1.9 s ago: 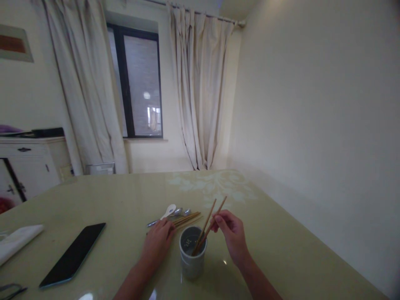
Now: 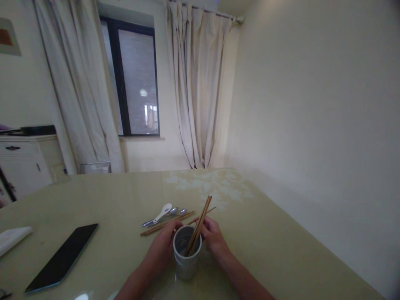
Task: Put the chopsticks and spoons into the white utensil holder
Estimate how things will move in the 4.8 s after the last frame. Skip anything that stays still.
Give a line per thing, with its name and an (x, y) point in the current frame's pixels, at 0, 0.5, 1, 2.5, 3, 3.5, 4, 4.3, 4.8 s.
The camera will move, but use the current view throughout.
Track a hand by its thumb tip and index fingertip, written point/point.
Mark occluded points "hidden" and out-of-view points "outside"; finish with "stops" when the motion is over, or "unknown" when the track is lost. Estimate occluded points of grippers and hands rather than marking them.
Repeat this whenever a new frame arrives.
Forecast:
wooden chopstick: (196, 220) (230, 204) (201, 227) hidden hidden hidden hidden hidden hidden
wooden chopstick: hidden hidden hidden (220, 214) (199, 228) hidden hidden hidden hidden
wooden chopstick: hidden hidden hidden (179, 224) (182, 220) (201, 217) (235, 208) (216, 218) (205, 224)
left hand: (183, 232)/(184, 232) (162, 225)/(166, 223) (165, 226)/(165, 229) (165, 227)/(169, 228) (173, 226)/(176, 229) (183, 229)/(187, 224) (176, 223)/(189, 226) (181, 225)/(189, 229) (171, 218)/(184, 220)
right hand: (196, 218)/(195, 225) (233, 201)/(231, 200) (204, 223)/(204, 221) (231, 205)/(228, 203) (212, 211)/(212, 215) (205, 212)/(202, 215) (245, 199)/(243, 194) (225, 206)/(221, 199) (203, 222)/(207, 224)

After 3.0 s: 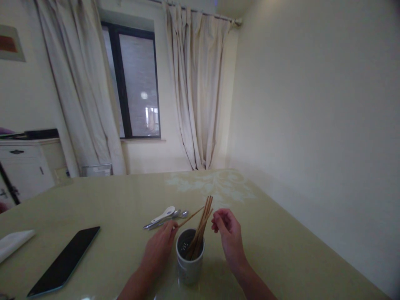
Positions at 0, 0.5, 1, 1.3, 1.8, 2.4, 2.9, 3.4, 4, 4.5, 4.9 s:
large metal spoon: (171, 217) (171, 217) (171, 217) (171, 217) (171, 217) (171, 217) (171, 217) (171, 217) (181, 215) (189, 213) (220, 206)
wooden chopstick: (184, 223) (203, 220) (237, 210) (219, 221) (207, 227) stops
left hand: (175, 229)/(178, 231) (186, 231)/(189, 226) (178, 225)/(191, 229) (183, 227)/(191, 232) (173, 220)/(186, 222) (157, 224)/(162, 219) (157, 224)/(163, 221) (157, 223)/(161, 219) (158, 222)/(161, 222) (178, 226)/(184, 221) (180, 234)/(187, 219)
right hand: (215, 214)/(214, 217) (208, 214)/(204, 217) (248, 201)/(246, 196) (227, 208)/(223, 201) (206, 225)/(210, 226) (207, 217)/(205, 231) (194, 215)/(193, 224) (192, 218)/(194, 230) (192, 219)/(195, 233) (192, 214)/(190, 222) (225, 196)/(222, 203)

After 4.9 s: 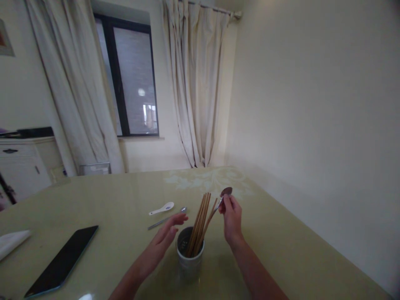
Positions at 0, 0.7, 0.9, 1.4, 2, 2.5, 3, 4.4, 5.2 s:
white utensil holder: (190, 254) (193, 243) (195, 247) stops
large metal spoon: (219, 203) (204, 217) stops
long thin metal spoon: (168, 218) (168, 218) (168, 218) (178, 223) (198, 212) (226, 206) (203, 217) (195, 214) (193, 219)
white ceramic spoon: (163, 208) (163, 208) (163, 208) (163, 208) (163, 208) (164, 208) (163, 214) (170, 220) (179, 224)
left hand: (179, 231)/(186, 216) (198, 263)/(191, 218) (171, 225)/(179, 220) (165, 228)/(168, 230) (173, 222)/(177, 219) (156, 220)/(159, 211) (156, 218)/(159, 218) (175, 219)/(175, 219) (183, 220)/(183, 228)
right hand: (224, 193)/(221, 200) (206, 208)/(209, 207) (215, 203)/(212, 212) (198, 212)/(198, 220) (206, 202)/(203, 206) (240, 191)/(237, 190) (199, 215)/(199, 217) (198, 215)/(193, 216) (195, 217)/(193, 224)

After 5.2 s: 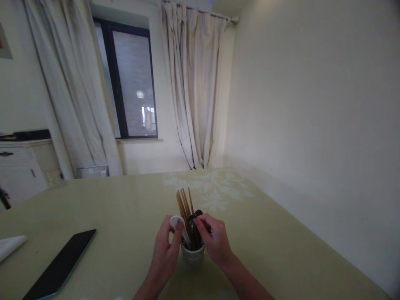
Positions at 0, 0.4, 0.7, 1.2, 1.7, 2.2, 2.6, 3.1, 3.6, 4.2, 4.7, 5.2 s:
white utensil holder: (193, 248) (193, 248) (193, 248) (193, 248) (193, 248) (193, 248) (193, 248) (193, 248) (193, 248) (193, 248) (192, 247) (188, 235)
long thin metal spoon: (193, 221) (190, 219) (193, 224) (189, 228) (191, 234) (191, 231) (189, 229) (186, 220) (186, 216) stops
white ceramic spoon: (179, 227) (187, 231) (191, 233) (190, 228) (194, 228) (196, 230) (199, 234) (197, 237) (196, 237) (195, 236) (194, 226) (194, 226)
left hand: (183, 222)/(183, 230) (188, 226)/(188, 230) (189, 229)/(190, 226) (189, 231)/(189, 230) (192, 239)/(193, 231) (193, 236)/(193, 239) (194, 240)/(194, 244) (186, 230)/(188, 234) (185, 226)/(185, 226) (198, 257)/(195, 226) (198, 263)/(195, 225) (191, 245)/(186, 220)
right hand: (195, 219)/(193, 226) (193, 223)/(191, 229) (193, 223)/(188, 226) (192, 232)/(192, 234) (199, 234)/(198, 234) (199, 237)/(197, 234) (200, 231)/(193, 230) (198, 229)/(198, 232) (205, 216)/(207, 215) (194, 225)/(197, 214) (201, 216)/(195, 219) (183, 247)/(188, 216)

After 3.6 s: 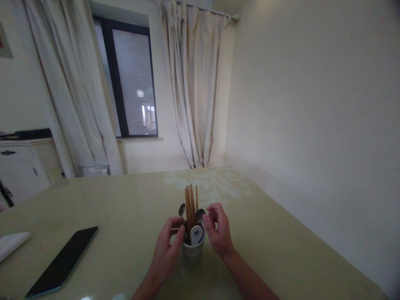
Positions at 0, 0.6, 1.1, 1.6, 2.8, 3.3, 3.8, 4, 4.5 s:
white utensil holder: (193, 248) (192, 244) (190, 243) (186, 232) (188, 231) (188, 231) (188, 231) (193, 223) (228, 201)
white ceramic spoon: (196, 235) (194, 233) (192, 223) stops
left hand: (184, 224)/(185, 224) (197, 254)/(194, 224) (197, 260)/(194, 223) (190, 242)/(186, 218) (189, 244)/(187, 224) (190, 244)/(188, 228) (190, 244)/(188, 226) (185, 246)/(182, 220) (184, 236)/(183, 231)
right hand: (204, 214)/(206, 214) (194, 223)/(197, 213) (201, 214)/(195, 217) (183, 245)/(188, 214) (182, 242)/(188, 216) (182, 242)/(188, 216) (182, 244)/(188, 217) (187, 230)/(193, 212) (221, 202)/(230, 196)

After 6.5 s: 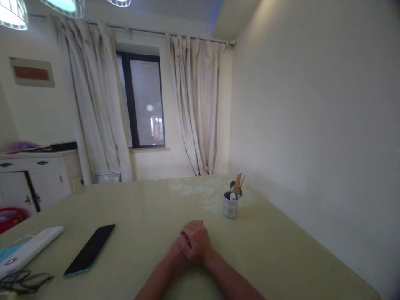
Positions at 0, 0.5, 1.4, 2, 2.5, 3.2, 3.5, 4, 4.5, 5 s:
white utensil holder: (231, 205) (231, 205) (231, 205) (231, 208) (206, 220) (188, 244) stops
bunch of wooden chopsticks: (238, 185) (238, 185) (238, 185) (238, 185) (238, 185) (187, 212) (186, 206) (154, 186) (160, 211) (169, 225)
right hand: (182, 241)/(181, 238) (180, 245)/(180, 237) (227, 204)/(237, 201) (225, 209)/(235, 202) (204, 228)/(208, 209) (191, 266)/(185, 225) stops

